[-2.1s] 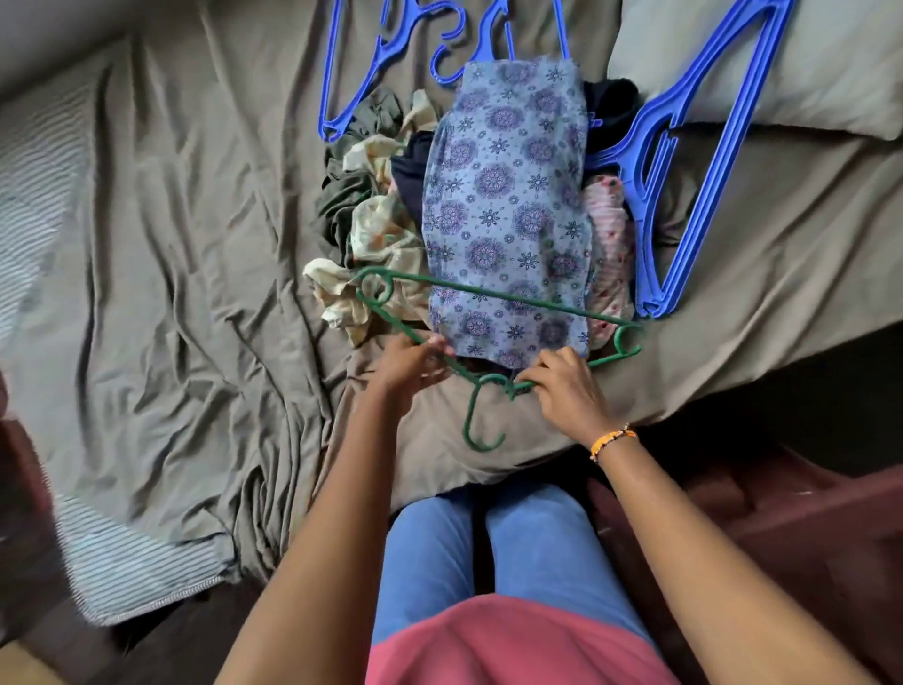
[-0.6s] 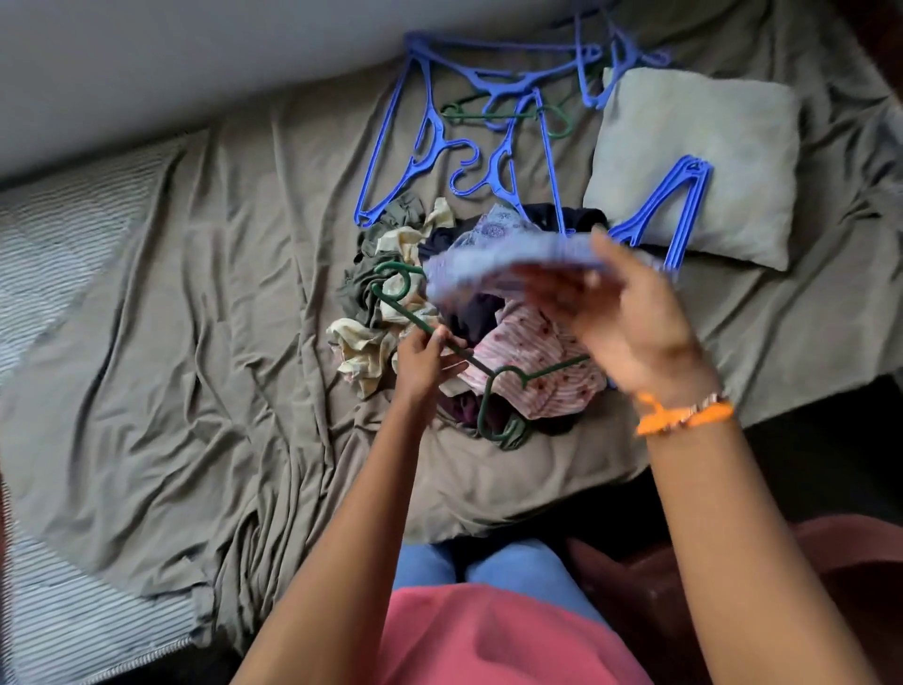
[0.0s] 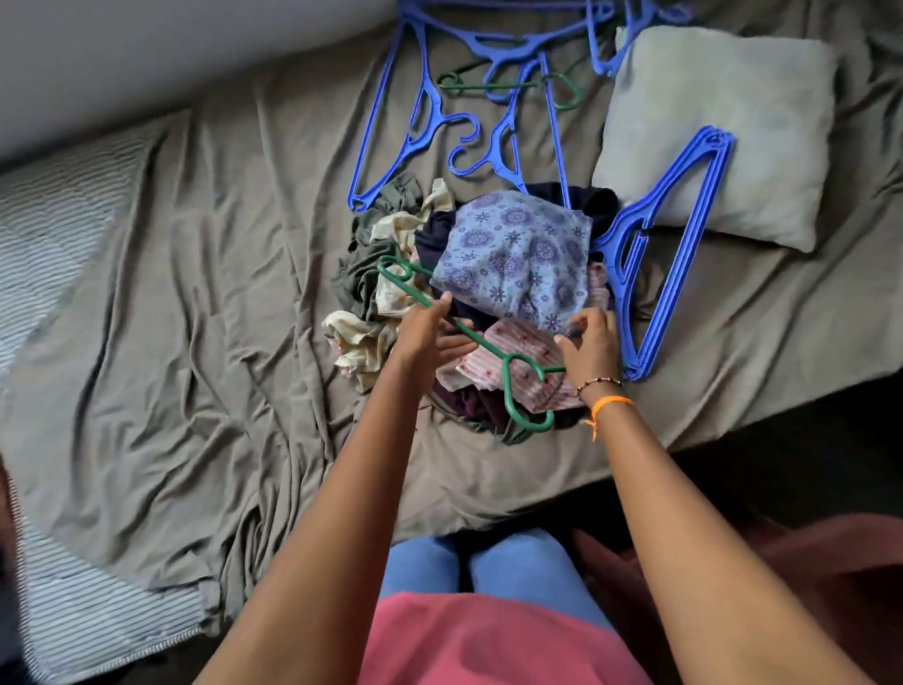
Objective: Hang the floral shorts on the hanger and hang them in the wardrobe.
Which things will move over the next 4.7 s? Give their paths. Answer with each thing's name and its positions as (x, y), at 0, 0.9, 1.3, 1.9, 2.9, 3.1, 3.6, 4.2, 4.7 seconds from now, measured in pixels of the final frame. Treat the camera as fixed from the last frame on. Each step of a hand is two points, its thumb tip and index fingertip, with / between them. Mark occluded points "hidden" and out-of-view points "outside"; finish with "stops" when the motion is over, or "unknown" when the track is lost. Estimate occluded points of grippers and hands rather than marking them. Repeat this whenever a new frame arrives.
blue floral shorts: (514, 261) (519, 253) (527, 217) (582, 279) outside outside outside outside hidden
green plastic hanger: (514, 356) (507, 355) (568, 201) outside outside outside outside hidden hidden
left hand: (452, 298)/(458, 312) (470, 289)/(471, 290) (431, 242)/(468, 242) (633, 332)/(716, 320) outside outside outside unknown
right hand: (558, 343)/(573, 328) (573, 375)/(558, 353) (617, 243)/(608, 247) outside/(869, 177) outside outside outside unknown

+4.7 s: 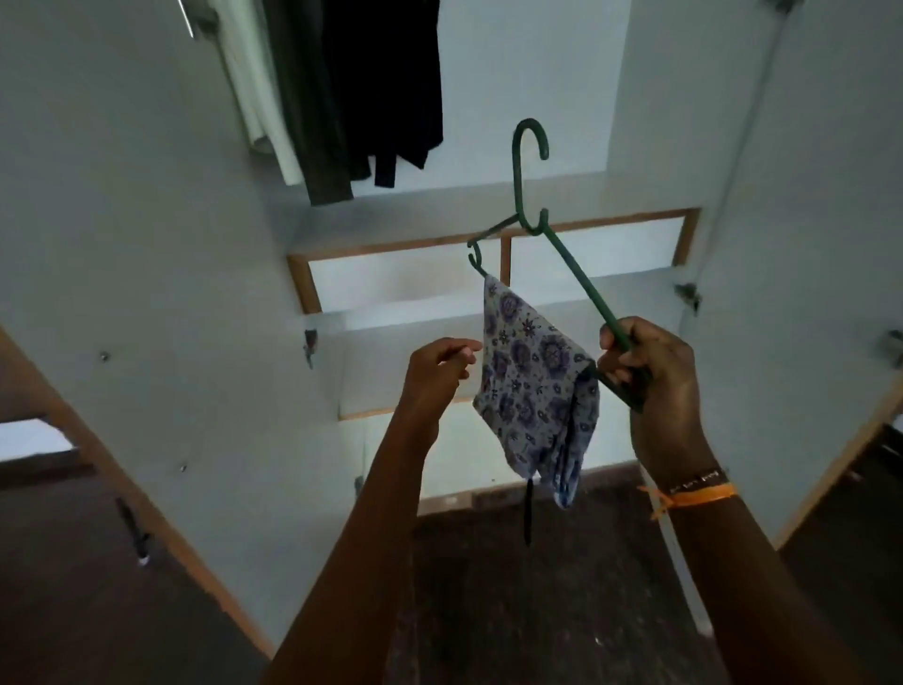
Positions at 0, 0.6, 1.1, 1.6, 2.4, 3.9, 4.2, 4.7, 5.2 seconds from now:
blue floral shorts: (536, 388) (506, 76) outside outside outside hidden hidden hidden hidden
green plastic hanger: (536, 233) outside outside outside outside hidden hidden hidden hidden
left hand: (464, 350)/(481, 345) (472, 46)/(480, 47) outside outside outside (424, 248)/(433, 238) (297, 421)/(317, 403) unknown
right hand: (618, 357)/(600, 356) outside outside outside outside (438, 247)/(437, 245) (319, 418)/(318, 426) unknown

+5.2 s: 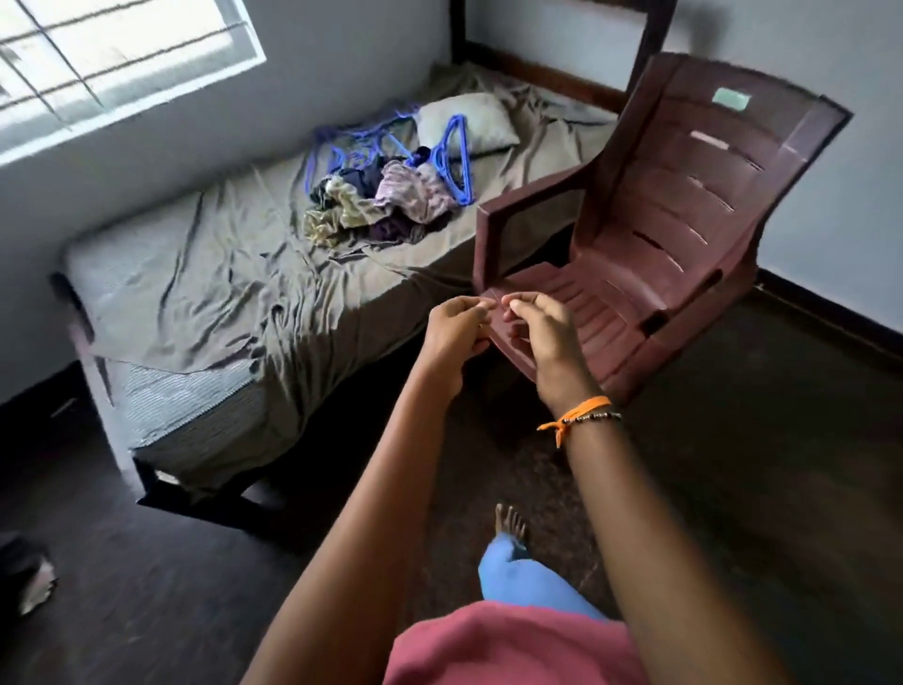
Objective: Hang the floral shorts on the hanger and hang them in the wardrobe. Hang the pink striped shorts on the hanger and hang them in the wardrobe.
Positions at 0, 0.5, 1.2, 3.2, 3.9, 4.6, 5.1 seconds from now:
pink striped shorts: (415, 191) (415, 191) (407, 172) (386, 57) (395, 66) (390, 56) (388, 63)
left hand: (486, 307)/(501, 302) (378, 180)/(386, 177) (359, 163)/(359, 159) (348, 28)/(357, 31) outside outside outside
right hand: (512, 305)/(501, 301) (405, 175)/(395, 171) (382, 191)/(385, 191) (396, 15)/(393, 13) outside (404, 18)/(385, 18) outside

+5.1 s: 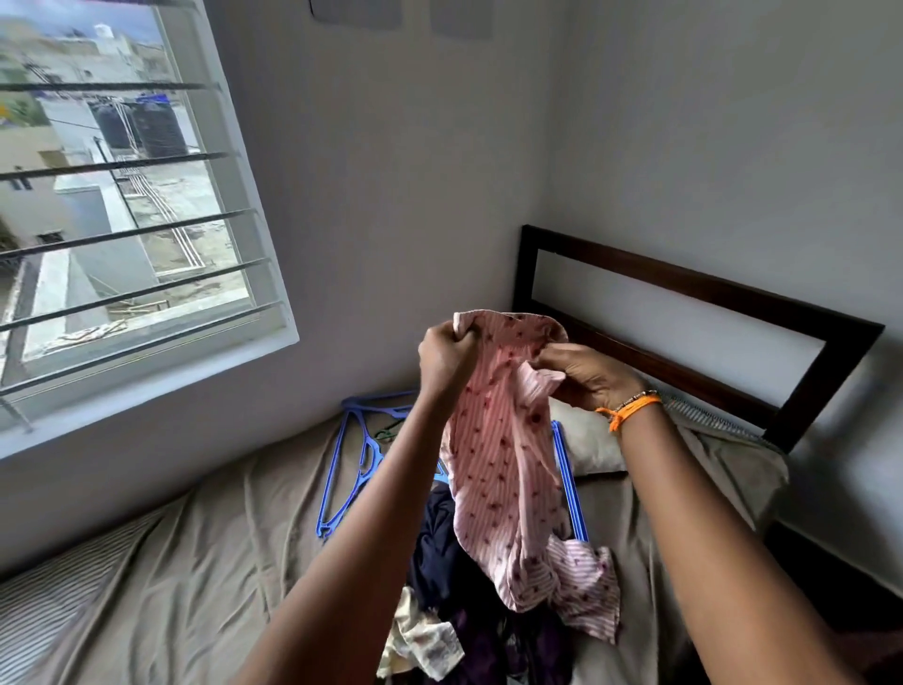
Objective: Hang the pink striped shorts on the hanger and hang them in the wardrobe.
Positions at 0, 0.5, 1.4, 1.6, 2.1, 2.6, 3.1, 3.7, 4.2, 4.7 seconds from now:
pink striped shorts: (508, 459) (512, 446) (512, 226) (509, 227) (488, 318) (511, 433) (492, 475) (482, 411) (501, 430) (487, 424)
left hand: (476, 327)/(465, 353) (499, 340)/(502, 335) outside outside (419, 135)/(428, 155) (444, 337)/(478, 383) (462, 333)/(472, 338) (432, 313)/(436, 315) (434, 334)/(441, 336) (422, 330)/(430, 325)
right hand: (525, 363)/(522, 363) (547, 312)/(556, 292) outside outside (591, 129)/(574, 156) (560, 350)/(544, 369) (541, 378)/(572, 379) (562, 312)/(568, 305) (570, 322)/(590, 305) (557, 313)/(562, 295)

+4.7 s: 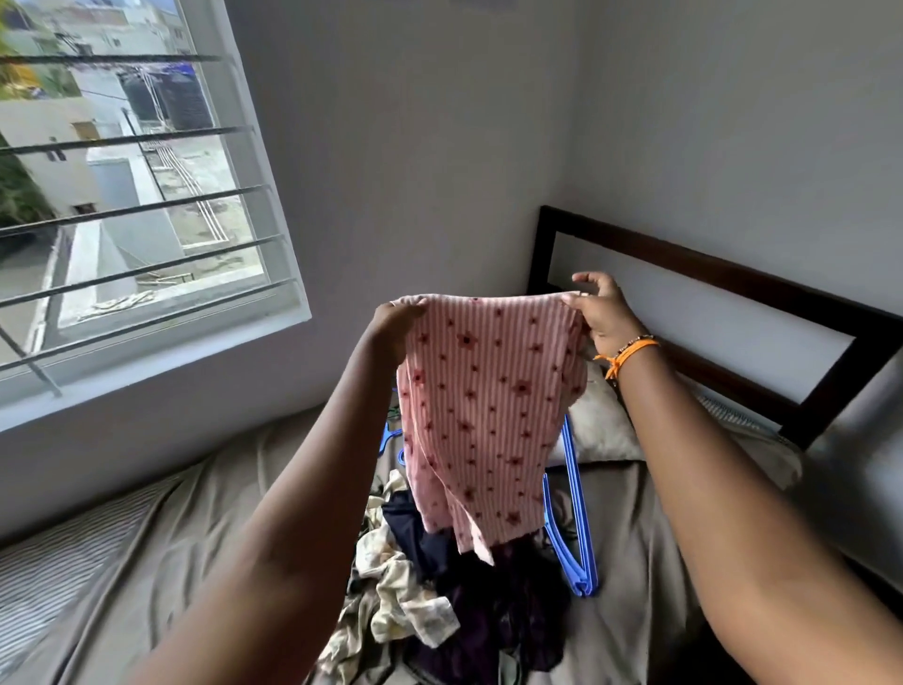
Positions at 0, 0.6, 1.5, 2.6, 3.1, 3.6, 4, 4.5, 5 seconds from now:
pink striped shorts: (490, 410) (481, 330) (471, 522) (471, 522) (471, 522) (471, 522) (474, 521) (469, 515) (477, 511)
blue plastic hanger: (567, 508) (567, 508) (546, 480) (565, 514) (459, 634) (457, 657) (471, 637) (470, 567) (460, 607)
left hand: (425, 313)/(433, 309) (423, 277)/(428, 278) (471, 639)/(467, 638) (457, 592)/(469, 594) (427, 623)/(419, 622) (417, 632)/(422, 635) (427, 622)/(432, 621) (426, 594)/(429, 585) (428, 579)/(431, 581)
right hand: (564, 300)/(570, 282) (563, 279)/(552, 262) (567, 560)/(555, 556) (582, 576)/(585, 562) (530, 648)/(513, 637) (482, 643)/(478, 615) (500, 600)/(495, 593) (455, 599)/(446, 579) (463, 470)/(487, 490)

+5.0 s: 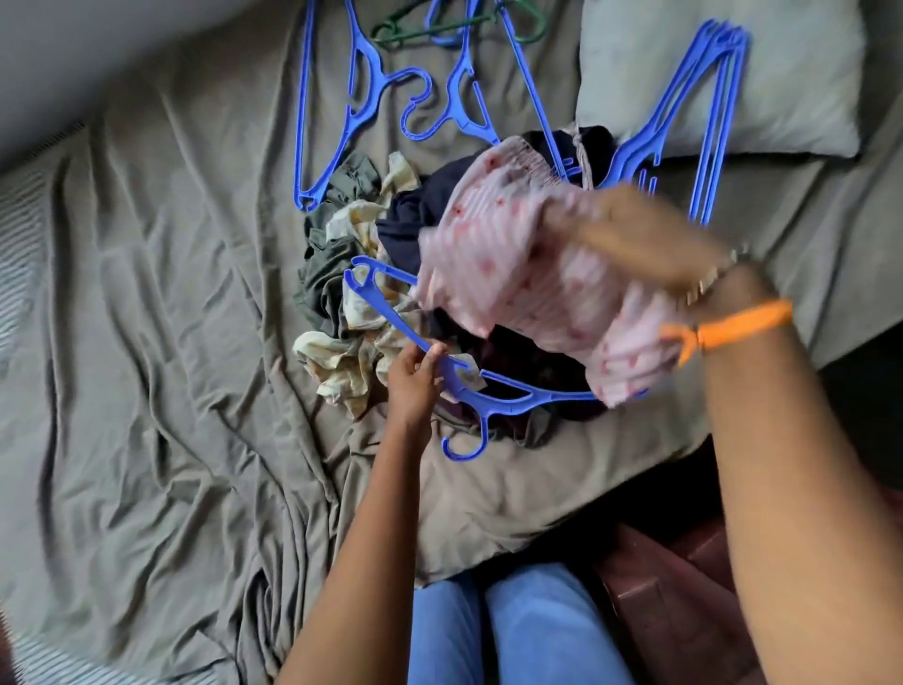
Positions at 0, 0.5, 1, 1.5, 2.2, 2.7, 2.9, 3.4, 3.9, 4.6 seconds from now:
pink striped shorts: (536, 268) (524, 242) (522, 238) (525, 238) (647, 108) outside outside outside hidden hidden
blue plastic hanger: (491, 388) (498, 362) (498, 362) (508, 377) hidden hidden hidden hidden hidden hidden
left hand: (448, 346)/(451, 351) (487, 295)/(426, 272) (408, 250)/(414, 241) (438, 311)/(465, 271) (727, 473)/(750, 285) outside outside unknown
right hand: (527, 208)/(575, 257) (554, 338)/(584, 333) (584, 329)/(598, 336) (548, 387)/(539, 378) outside unknown

